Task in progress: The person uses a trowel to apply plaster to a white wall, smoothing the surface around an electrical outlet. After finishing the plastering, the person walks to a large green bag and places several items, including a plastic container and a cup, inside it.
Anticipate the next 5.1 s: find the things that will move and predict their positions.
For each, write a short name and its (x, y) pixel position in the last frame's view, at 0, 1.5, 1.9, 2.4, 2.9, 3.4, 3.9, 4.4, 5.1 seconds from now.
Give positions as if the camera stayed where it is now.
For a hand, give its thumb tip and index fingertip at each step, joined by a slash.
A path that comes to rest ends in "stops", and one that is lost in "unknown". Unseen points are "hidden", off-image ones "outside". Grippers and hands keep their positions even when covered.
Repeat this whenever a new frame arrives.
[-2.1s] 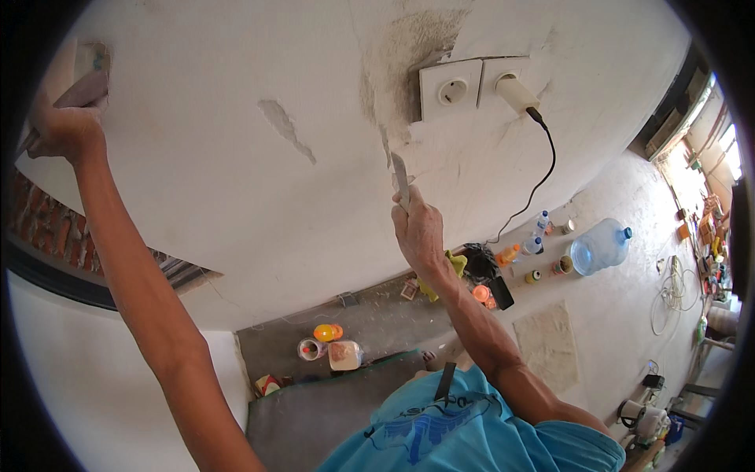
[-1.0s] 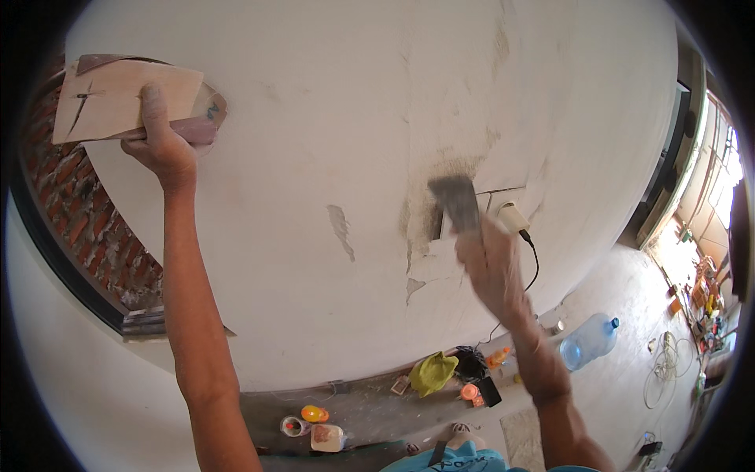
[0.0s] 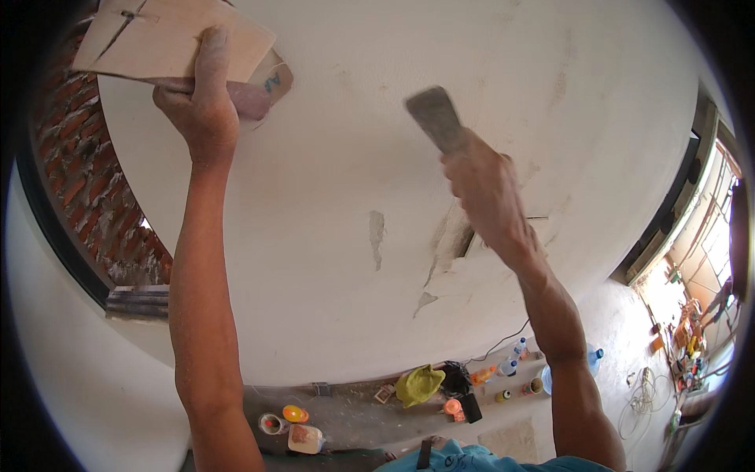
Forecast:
metal putty knife: (438, 120) (522, 129) (524, 125) (498, 133) (498, 138) (523, 115) (496, 144) (490, 168) (493, 166)
bunch of sandpaper sheets: (183, 50) (187, 59) (183, 54) (190, 52) (185, 54) (180, 54) (189, 49) (188, 61) (190, 66)
left hand: (220, 33)/(213, 31) (204, 41)/(184, 37) (216, 38)/(194, 32) (213, 37)/(204, 32) (209, 38)/(199, 31) (212, 37)/(204, 35) (217, 37)/(202, 34) (206, 39)/(191, 36) (202, 39)/(195, 36)
right hand: (458, 164)/(456, 158) (531, 154)/(534, 158) (536, 152)/(539, 157) (522, 155)/(524, 160) (522, 155)/(519, 154) (533, 140)/(534, 137) (523, 160)/(522, 163) (515, 179)/(519, 186) (516, 179)/(521, 191)

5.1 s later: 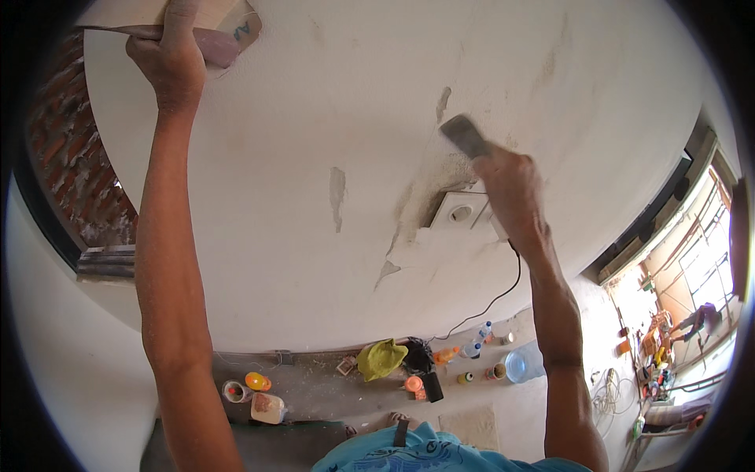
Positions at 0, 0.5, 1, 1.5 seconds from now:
metal putty knife: (466, 137) (500, 120) (455, 157) (506, 126)
bunch of sandpaper sheets: (168, 18) (191, 29) (202, 40) (205, 42)
right hand: (490, 153)/(494, 166) (489, 154)/(490, 157) (478, 170)/(480, 172) (493, 157)/(493, 169)

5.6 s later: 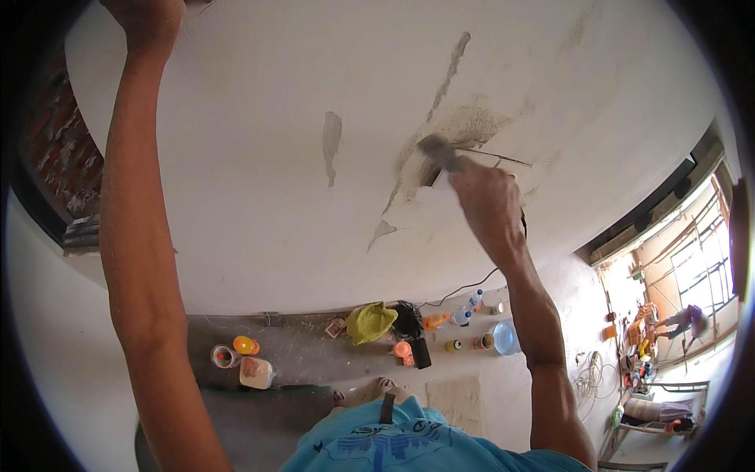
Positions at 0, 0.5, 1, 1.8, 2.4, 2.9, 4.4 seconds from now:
metal putty knife: (440, 153) (481, 115) (443, 139) (458, 102) (468, 98) (488, 65) (442, 130)
right hand: (458, 164)/(465, 170) (469, 148)/(476, 157) (462, 156)/(468, 168) (476, 119)/(484, 133) (476, 121)/(484, 134) (486, 100)/(490, 115) (459, 141)/(462, 144)

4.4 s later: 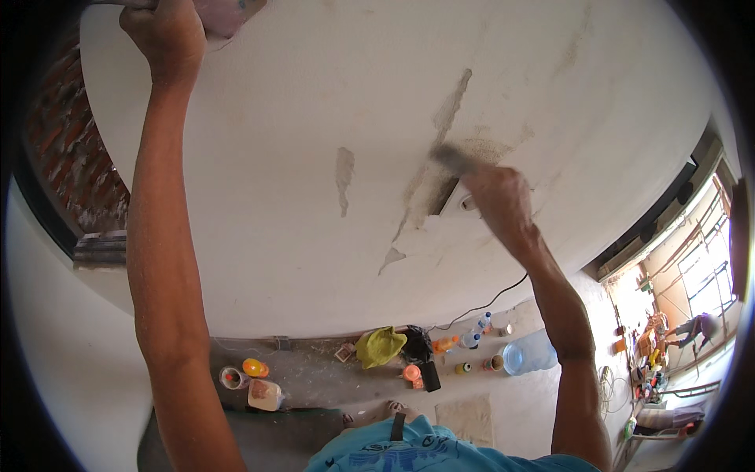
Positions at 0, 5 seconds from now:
metal putty knife: (454, 159) (460, 458)
right hand: (470, 170)/(473, 172) (454, 469)/outside

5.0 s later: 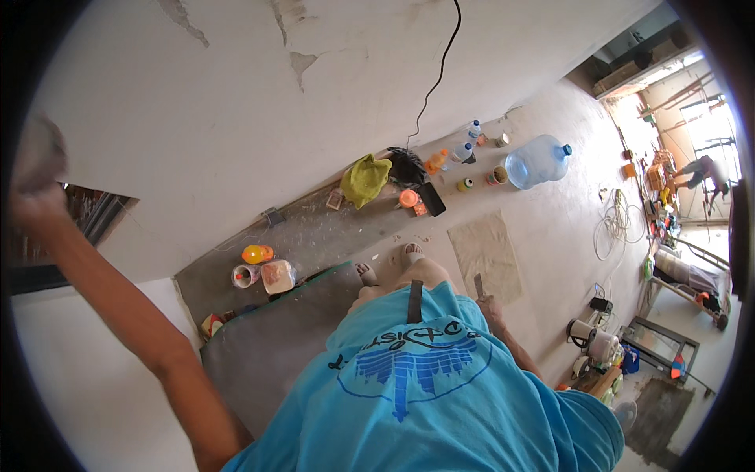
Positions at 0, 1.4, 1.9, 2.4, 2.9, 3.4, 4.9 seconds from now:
metal putty knife: (479, 288) (496, 261) (496, 249) (488, 236) (469, 224) (473, 224) (420, 266)
bunch of sandpaper sheets: hidden (338, 339) (354, 346) (362, 345) (362, 350) (354, 337) (398, 342)
right hand: (476, 303)/(478, 307) (499, 276)/(496, 276) (500, 266)/(495, 264) (488, 249)/(491, 254) (475, 238)/(472, 239) (474, 233)/(469, 229) (434, 271)/(420, 272)

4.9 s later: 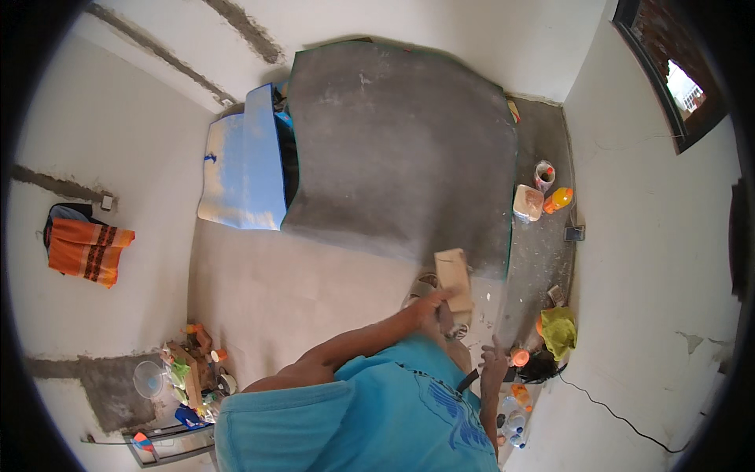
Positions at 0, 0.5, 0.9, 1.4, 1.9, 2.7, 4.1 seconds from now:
metal putty knife: (495, 345) (501, 365) (507, 350) (499, 295) (501, 263) (500, 251) (516, 240)
bunch of sandpaper sheets: (453, 284) (343, 241) (339, 264) (341, 297) (318, 322) stops
large gray mat with green edge: (399, 153) (399, 153) (399, 153) (399, 153) (399, 153) (425, 179) (436, 175)
left hand: (452, 284)/(464, 293) (349, 234)/(357, 236) (343, 257)/(350, 258) (344, 293)/(351, 301) (322, 318)/(323, 327) (323, 327)/(325, 335) (324, 332)/(328, 343)
right hand: (484, 354)/(489, 340) (473, 364)/(474, 365) (480, 346)/(479, 345) (502, 301)/(503, 296) (496, 267)/(501, 260) (500, 257)/(502, 253) (509, 241)/(510, 242)

